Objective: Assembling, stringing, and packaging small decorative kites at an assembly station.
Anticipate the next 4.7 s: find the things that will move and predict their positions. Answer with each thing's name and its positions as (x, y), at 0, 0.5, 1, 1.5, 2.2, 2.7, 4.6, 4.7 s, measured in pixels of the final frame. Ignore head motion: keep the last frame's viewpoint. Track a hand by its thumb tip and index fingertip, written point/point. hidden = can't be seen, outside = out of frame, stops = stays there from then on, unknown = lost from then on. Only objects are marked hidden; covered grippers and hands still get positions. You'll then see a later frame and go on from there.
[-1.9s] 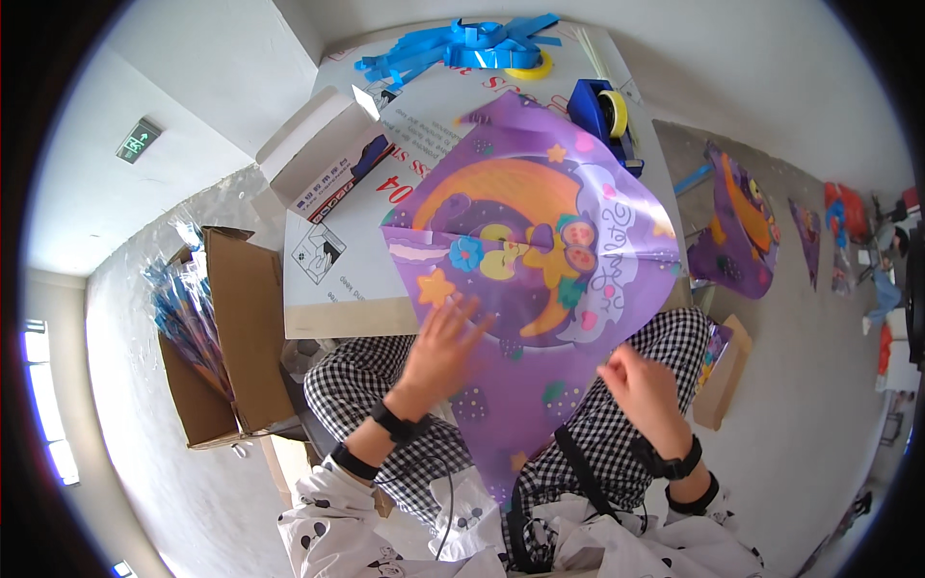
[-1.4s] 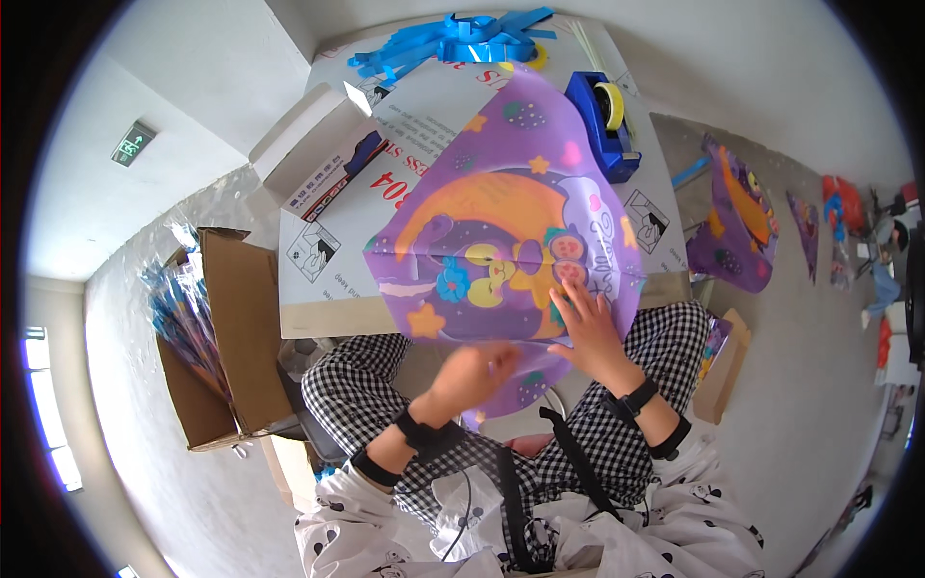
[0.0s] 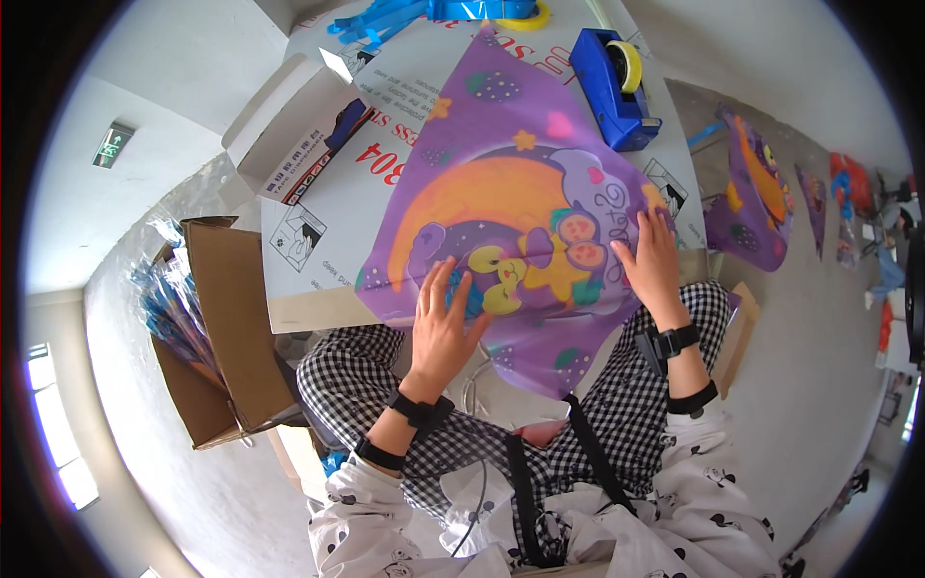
purple cartoon kite sheet: (513, 231) (514, 222) (515, 224) (522, 216) (517, 216) (519, 219) (519, 205) (520, 205)
left hand: (481, 314)/(470, 271) (488, 290)/(483, 264) (484, 294)/(483, 258) (458, 298)/(440, 257) (406, 282)/(381, 248) (406, 279)/(383, 244) (430, 291)/(412, 246) (437, 295)/(428, 249)
right hand: (618, 243)/(645, 213) (515, 288)/(512, 261) (515, 290)/(514, 258) (542, 288)/(570, 243) (682, 262)/(695, 252) (659, 265)/(674, 257) (541, 276)/(558, 236) (550, 274)/(568, 235)

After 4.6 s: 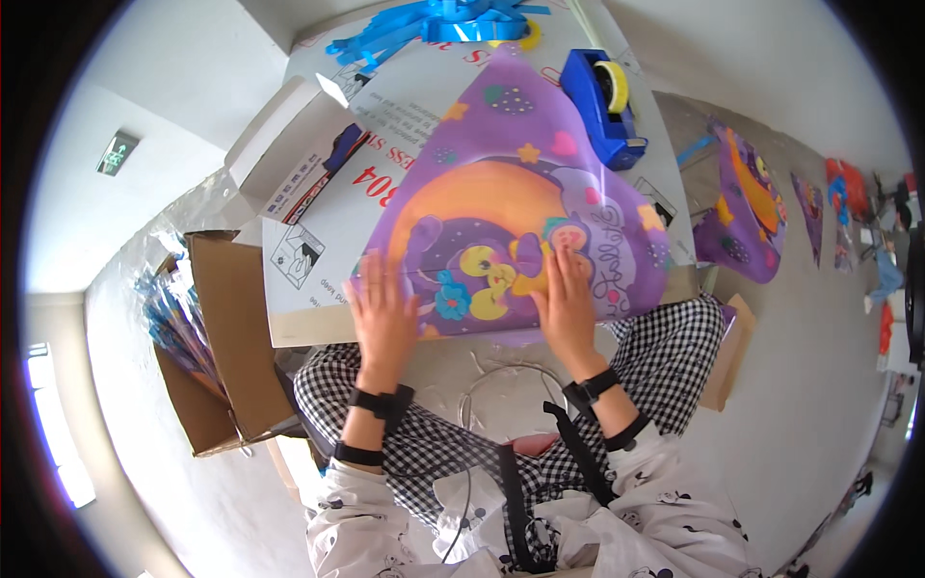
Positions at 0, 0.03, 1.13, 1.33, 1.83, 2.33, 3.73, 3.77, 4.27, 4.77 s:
purple cartoon kite sheet: (509, 224) (510, 224) (504, 226) (511, 223) (489, 211) stops
left hand: (424, 307)/(405, 264) (430, 311)/(420, 267) (398, 297)/(355, 269) (400, 296)/(359, 268) (399, 278)/(365, 246) (441, 283)/(419, 247) (316, 320)/(313, 316) (315, 321)/(312, 316) (309, 322)/(308, 319) (263, 325)/(264, 323)
right hand: (530, 293)/(545, 255) (538, 291)/(555, 253) (626, 273)/(667, 242) (565, 273)/(587, 230) (537, 231)/(554, 189) (530, 274)/(542, 233) (617, 347)/(634, 307) (615, 354)/(630, 315) (587, 389)/(597, 355) (590, 385)/(599, 353)

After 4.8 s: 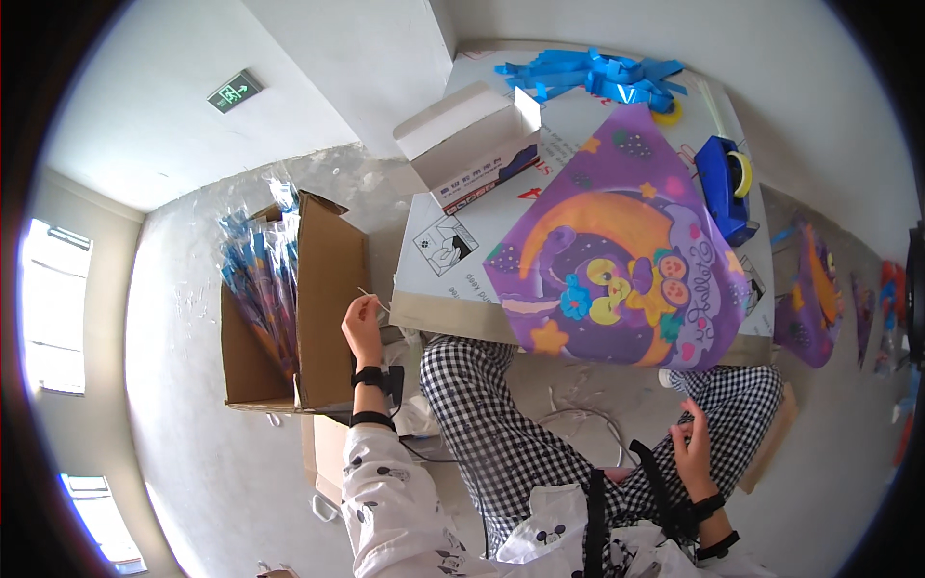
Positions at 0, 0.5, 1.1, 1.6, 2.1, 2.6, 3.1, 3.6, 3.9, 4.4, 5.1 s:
thin white kite stick: (376, 302) (361, 394) (702, 325) (673, 318) (672, 315) (680, 312) (633, 330) (626, 355) (628, 355) (548, 295) (554, 272)
small open white carton: (471, 149) (471, 149) (467, 150) (458, 164) (453, 165) (470, 154) stops
left hand: (373, 300)/(374, 298) (305, 413)/(311, 399) (454, 166)/(448, 169) (464, 191)/(466, 182) (468, 188)/(466, 184) (468, 161)/(465, 156) (564, 304)/(572, 289) (553, 308)/(561, 293) (554, 310)/(564, 295) (604, 326)/(607, 322) (529, 292)/(519, 264)
right hand: (674, 428)/(688, 400) (623, 426)/(649, 388) (694, 399)/(677, 402) (682, 396)/(669, 399) (683, 397)/(671, 398) (689, 400)/(676, 397) (703, 396)/(700, 383) (694, 412)/(689, 400) (696, 413)/(691, 400) (641, 336)/(642, 331) (625, 279)/(625, 277)

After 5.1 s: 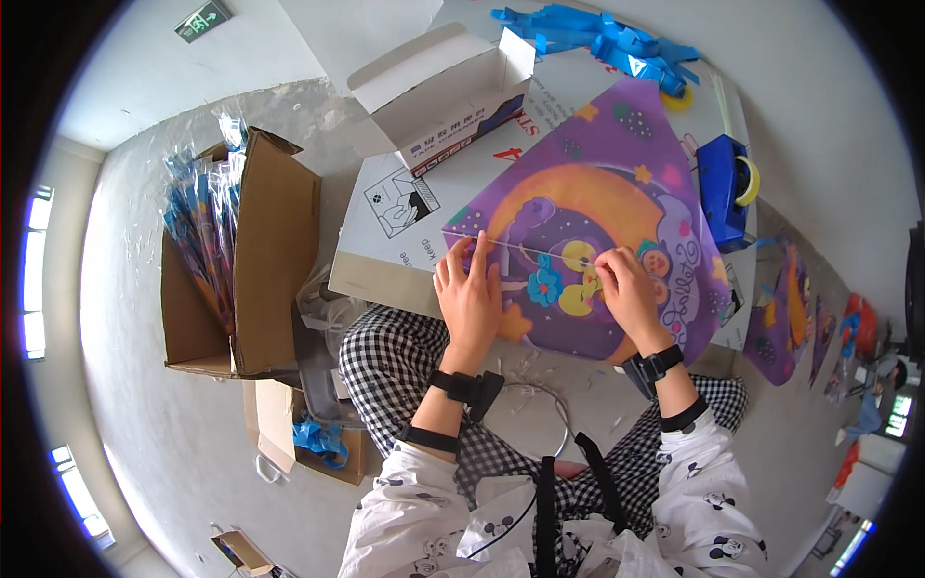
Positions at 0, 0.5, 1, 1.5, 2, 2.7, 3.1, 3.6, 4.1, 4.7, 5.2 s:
thin white kite stick: (523, 249) (527, 247) (524, 247) (525, 247) (537, 251) (551, 256) stops
right hand: (602, 267)/(603, 266) (602, 267)/(606, 264) (592, 268)/(592, 260) (583, 264)/(586, 261) (604, 275)/(609, 261) (637, 284)/(637, 280) stops

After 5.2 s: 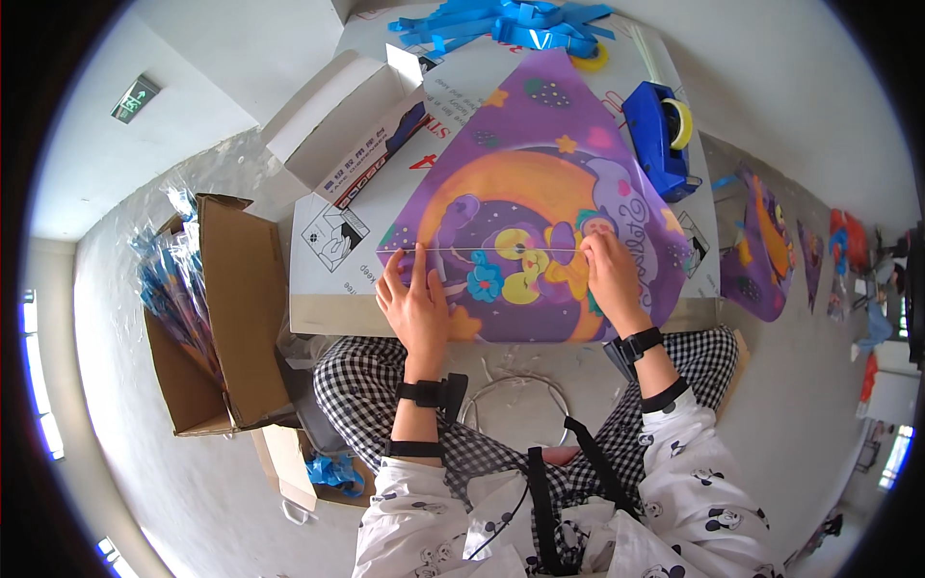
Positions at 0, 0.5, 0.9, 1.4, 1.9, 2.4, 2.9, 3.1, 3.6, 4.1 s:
strip of clear tape: hidden hidden hidden hidden hidden hidden hidden hidden (698, 244) (670, 321)
left hand: (431, 273)/(422, 246) (431, 273)/(421, 246) (431, 274)/(420, 248) (430, 274)/(420, 247) (429, 275)/(417, 245) (571, 334)/(569, 290) (661, 178)/(669, 189) (658, 168)/(668, 188) (660, 169)/(664, 186) (669, 167)/(665, 183)
right hand: (591, 250)/(589, 248) (589, 250)/(588, 248) (589, 252)/(587, 248) (590, 254)/(586, 247) (592, 250)/(594, 243) (686, 162)/(679, 173) (684, 152)/(677, 159) (680, 162)/(672, 175) (713, 309)/(702, 303) (680, 466)/(679, 470)

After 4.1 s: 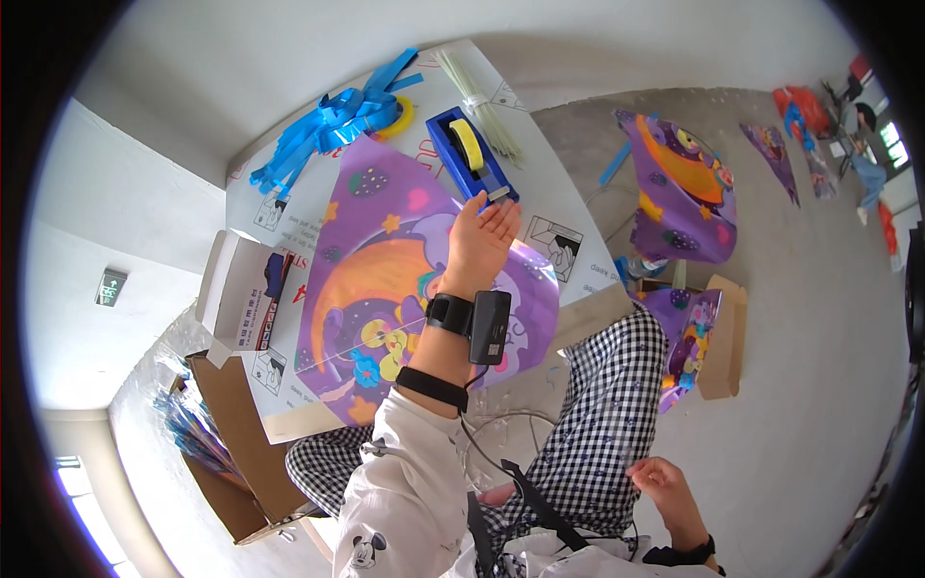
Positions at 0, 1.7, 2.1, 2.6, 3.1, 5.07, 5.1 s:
strip of clear tape: (571, 332) (359, 371) (364, 350) (387, 337) stops
left hand: (480, 191)/(500, 201) (251, 404)/(244, 391) (264, 389)/(267, 389) (281, 372)/(284, 376) (287, 371)/(291, 376) (298, 372)/(298, 377) (298, 372)/(297, 378)
right hand: (633, 476)/(636, 480) (524, 308)/(525, 303) (512, 282)/(515, 284) (520, 275)/(526, 260) stops

